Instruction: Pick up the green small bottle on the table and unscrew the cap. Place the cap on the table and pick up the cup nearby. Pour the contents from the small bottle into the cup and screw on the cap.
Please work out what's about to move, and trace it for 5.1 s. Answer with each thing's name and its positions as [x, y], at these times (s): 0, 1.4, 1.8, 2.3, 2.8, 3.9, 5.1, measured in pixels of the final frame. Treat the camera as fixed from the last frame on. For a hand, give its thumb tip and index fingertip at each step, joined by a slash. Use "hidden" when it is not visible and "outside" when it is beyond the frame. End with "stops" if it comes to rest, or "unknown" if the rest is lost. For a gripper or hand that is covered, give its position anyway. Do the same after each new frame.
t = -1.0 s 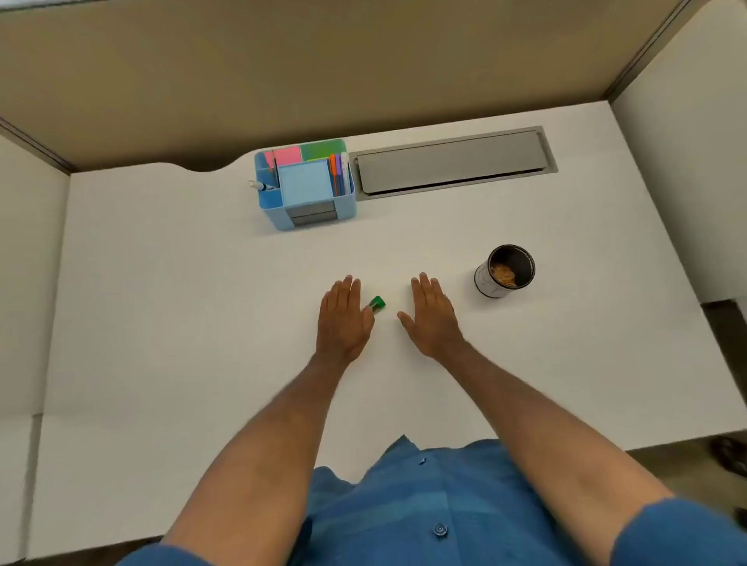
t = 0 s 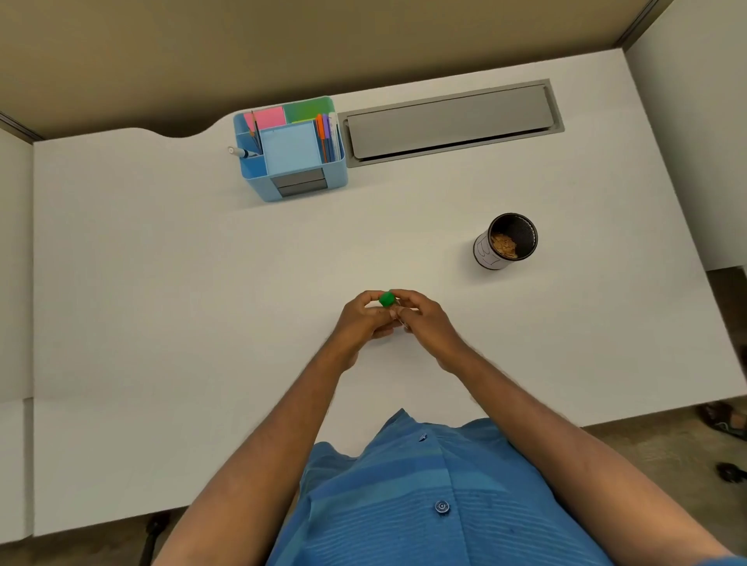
small clear bottle: [389, 310] [466, 281] [499, 266] [511, 264] [513, 262] [537, 248] [441, 299]
green bottle cap: [388, 299] [445, 270] [465, 252] [406, 277] [401, 291] [407, 287] [396, 270]
left hand: [398, 311]/[393, 299] [447, 277]/[445, 270] [463, 261]/[464, 249] [408, 287]/[405, 279] [402, 300]/[396, 288] [519, 258]/[504, 216] [399, 267]/[398, 268]
right hand: [398, 308]/[390, 293] [452, 286]/[455, 268] [487, 274]/[492, 255] [495, 273]/[501, 258] [497, 270]/[504, 256] [527, 259]/[535, 240] [435, 307]/[434, 286]

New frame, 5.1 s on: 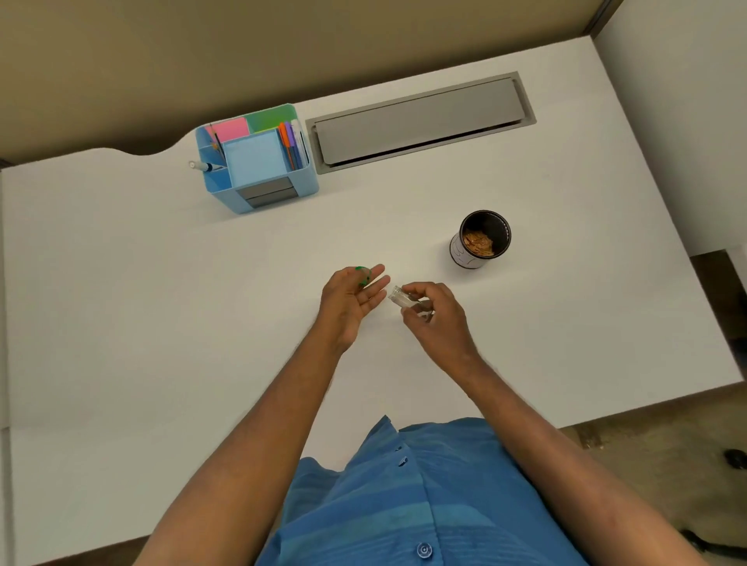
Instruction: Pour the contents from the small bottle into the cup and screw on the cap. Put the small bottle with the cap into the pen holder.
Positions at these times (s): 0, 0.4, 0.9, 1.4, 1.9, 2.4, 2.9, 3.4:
small clear bottle: [410, 303] [388, 305] [390, 297] [374, 289] [363, 285] [315, 269] [216, 153] hidden
green bottle cap: [363, 277] [367, 285] [365, 282] [360, 277] [347, 272] [297, 244] [208, 143] [218, 182]
left hand: [366, 273]/[365, 274] [361, 282]/[369, 276] [363, 287]/[360, 284] [356, 281]/[359, 269] [346, 276]/[347, 263] [291, 243]/[294, 229] [193, 184]/[193, 186] [202, 185]/[202, 185]
right hand: [405, 312]/[403, 291] [379, 311]/[381, 289] [381, 303]/[378, 280] [372, 284]/[375, 277] [364, 267]/[364, 277] [300, 247]/[297, 232] [213, 160]/[201, 137] [212, 184]/[218, 178]

